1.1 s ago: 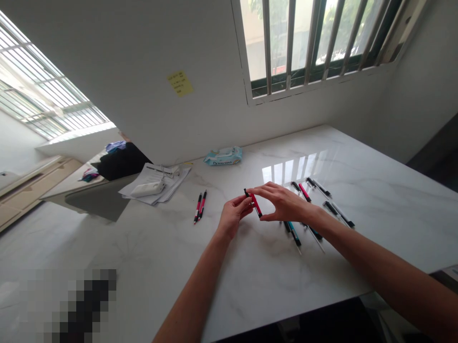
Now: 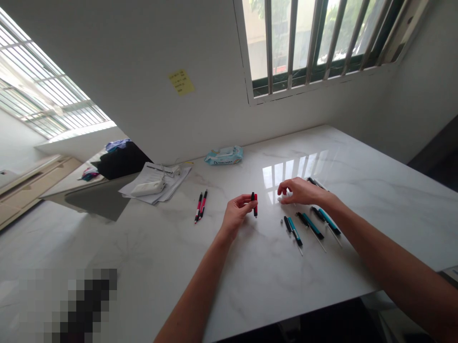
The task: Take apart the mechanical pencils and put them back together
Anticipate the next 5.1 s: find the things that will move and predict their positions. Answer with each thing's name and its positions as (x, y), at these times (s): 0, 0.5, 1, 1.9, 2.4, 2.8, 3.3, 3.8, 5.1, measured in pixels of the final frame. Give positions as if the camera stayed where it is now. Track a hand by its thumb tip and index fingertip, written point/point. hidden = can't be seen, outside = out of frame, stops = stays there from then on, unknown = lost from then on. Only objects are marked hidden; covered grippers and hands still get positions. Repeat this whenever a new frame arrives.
red pencil barrel: (255, 204) (258, 206) (260, 208) (260, 207) (260, 206) (260, 208) (261, 208) (259, 205) (261, 214)
black pencil grip section: (253, 197) (257, 199) (260, 201) (259, 201) (259, 200) (259, 202) (261, 202) (258, 200) (261, 202)
thin pencil refill tube: hidden hidden hidden (289, 196) (284, 192) (282, 183) (276, 180) (263, 192) (269, 190)
left hand: (260, 202)/(258, 198) (263, 204)/(262, 201) (266, 207)/(265, 203) (265, 206)/(263, 203) (265, 206)/(263, 203) (266, 207)/(264, 203) (267, 208)/(265, 204) (264, 205)/(262, 202) (267, 209)/(267, 206)
right hand: (282, 200)/(280, 197) (269, 195)/(267, 195) (265, 199)/(264, 196) (291, 198)/(295, 196) (294, 195)/(294, 193) (284, 182)/(278, 183) (273, 177)/(267, 182) (268, 196)/(262, 192) (272, 184)/(273, 181)

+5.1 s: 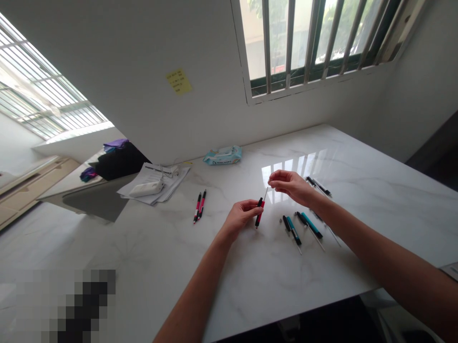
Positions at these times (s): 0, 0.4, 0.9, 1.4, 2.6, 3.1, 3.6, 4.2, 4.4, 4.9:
red pencil barrel: (260, 213) (260, 214) (260, 213) (260, 213) (258, 209) (258, 208) (259, 211) (252, 201) (254, 203) (255, 202)
black pencil grip section: (260, 202) (260, 202) (260, 202) (260, 202) (256, 199) (256, 198) (258, 201) (247, 194) (250, 195) (250, 196)
thin pencil refill tube: (267, 190) (267, 192) (265, 192) (266, 191) (265, 201) (264, 201) (266, 202) (262, 184) (261, 188) (262, 188)
left hand: (265, 209)/(265, 206) (266, 209)/(266, 205) (266, 209)/(266, 206) (266, 210)/(265, 206) (263, 205)/(263, 202) (263, 204)/(262, 200) (265, 207)/(265, 205) (254, 197)/(253, 194) (257, 200)/(257, 196) (257, 200)/(257, 196)
right hand: (270, 184)/(271, 181) (269, 186)/(269, 183) (265, 197)/(264, 192) (266, 187)/(265, 187) (273, 204)/(265, 203) (268, 202)/(265, 202) (266, 203)/(264, 205) (265, 189)/(263, 188) stops

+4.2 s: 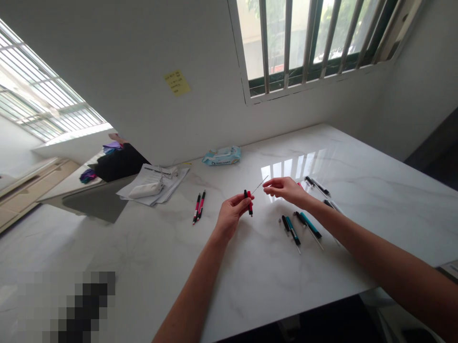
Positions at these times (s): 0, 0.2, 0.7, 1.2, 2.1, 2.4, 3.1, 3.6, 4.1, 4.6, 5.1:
red pencil barrel: (250, 202) (253, 204) (254, 203) (254, 208) (255, 209) (254, 206) (250, 201) (261, 210) (261, 210) (252, 200) (252, 201)
black pencil grip section: (245, 194) (249, 196) (249, 196) (252, 199) (254, 201) (252, 199) (246, 196) (258, 206) (258, 206) (248, 197) (250, 197)
thin pencil refill tube: (260, 185) (260, 189) (261, 189) (264, 196) (259, 204) (260, 205) (254, 205) (263, 219) (263, 216) (255, 203) (264, 184)
left hand: (253, 198)/(252, 194) (256, 200)/(256, 197) (256, 201)/(256, 197) (258, 204)/(259, 199) (259, 206)/(261, 200) (257, 203)/(259, 199) (252, 199)/(255, 197) (264, 213)/(266, 212) (264, 212)/(265, 214) (254, 201)/(255, 197) (256, 200)/(255, 194)
right hand: (264, 190)/(262, 189) (262, 190)/(261, 190) (264, 188)/(263, 189) (262, 197)/(262, 198) (257, 207)/(254, 210) (256, 208)/(256, 209) (263, 222)/(265, 223) (265, 187)/(264, 190) (262, 198)/(261, 202) (256, 215)/(260, 210) (262, 193)/(263, 190)

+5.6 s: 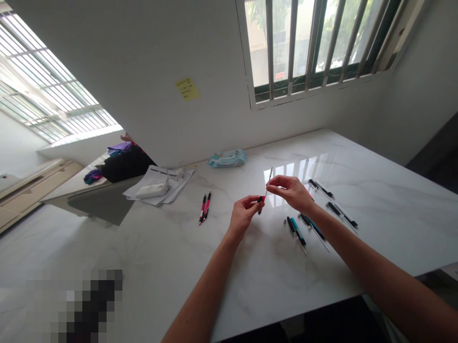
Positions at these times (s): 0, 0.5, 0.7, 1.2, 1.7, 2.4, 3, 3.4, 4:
red pencil barrel: (261, 202) (261, 202) (262, 202) (256, 200) (243, 198) (246, 199) (252, 201) (252, 200) (256, 203)
black pencil grip section: (260, 200) (260, 200) (265, 207) (281, 177) (275, 183) (268, 190) (263, 197) (268, 198) (266, 201)
thin pencil refill tube: (269, 181) (262, 187) (265, 190) (265, 190) (256, 191) (257, 195) hidden hidden hidden
left hand: (267, 202)/(265, 200) (265, 202)/(265, 199) (268, 204)/(267, 201) (261, 202)/(259, 198) (246, 199)/(248, 196) (249, 200)/(252, 198) (255, 202)/(259, 200) (253, 202)/(257, 200) (258, 205)/(263, 204)
right hand: (267, 188)/(267, 188) (262, 201)/(260, 195) (262, 203)/(261, 199) (283, 174)/(279, 172) (273, 185)/(272, 182) (270, 192)/(265, 189) (266, 195)/(270, 202) (267, 200)/(267, 198) (266, 196)/(265, 197)

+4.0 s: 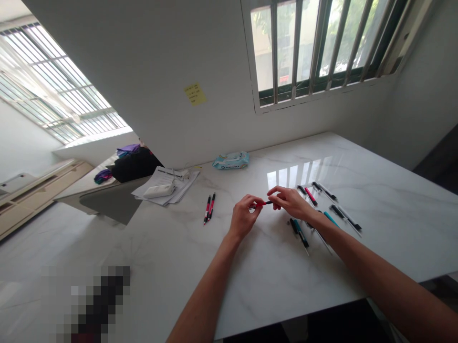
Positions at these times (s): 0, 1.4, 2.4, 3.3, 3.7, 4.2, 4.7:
red pencil barrel: (259, 204) (259, 204) (256, 207) (258, 204) (258, 197) (229, 195) (215, 200)
left hand: (262, 206)/(266, 205) (262, 205)/(265, 202) (261, 207)/(265, 203) (255, 199)/(257, 194) (253, 195)/(251, 199) (231, 200)/(231, 197) (216, 204)/(217, 202)
right hand: (269, 197)/(268, 198) (268, 200)/(272, 202) (270, 203)/(271, 201) (265, 205)/(266, 208) (265, 201)/(264, 204) (261, 212)/(260, 212) (284, 189)/(281, 189)

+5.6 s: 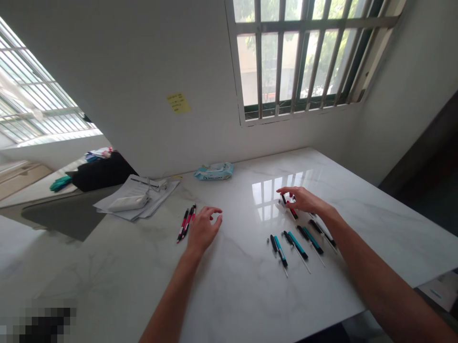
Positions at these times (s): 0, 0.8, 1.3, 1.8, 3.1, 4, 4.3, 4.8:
black pencil grip section: (284, 199) (245, 212) (248, 208) (252, 210) (254, 211) (246, 202) (244, 203) (248, 203)
small metal pencil tip: (281, 212) (278, 202) (277, 197) (259, 206) (261, 208) hidden hidden hidden
left hand: (222, 216)/(223, 214) (250, 216)/(244, 212) (251, 210)/(249, 207) (253, 212)/(255, 210) (256, 213)/(256, 211) (250, 205)/(250, 203) (252, 207)/(249, 202) (253, 208)/(252, 205)
right hand: (287, 204)/(277, 192) (268, 201)/(263, 194) (278, 197)/(275, 197) (261, 210)/(261, 204) (263, 210)/(263, 211) (281, 209)/(272, 193) (294, 213)/(281, 192) (293, 211)/(282, 194)

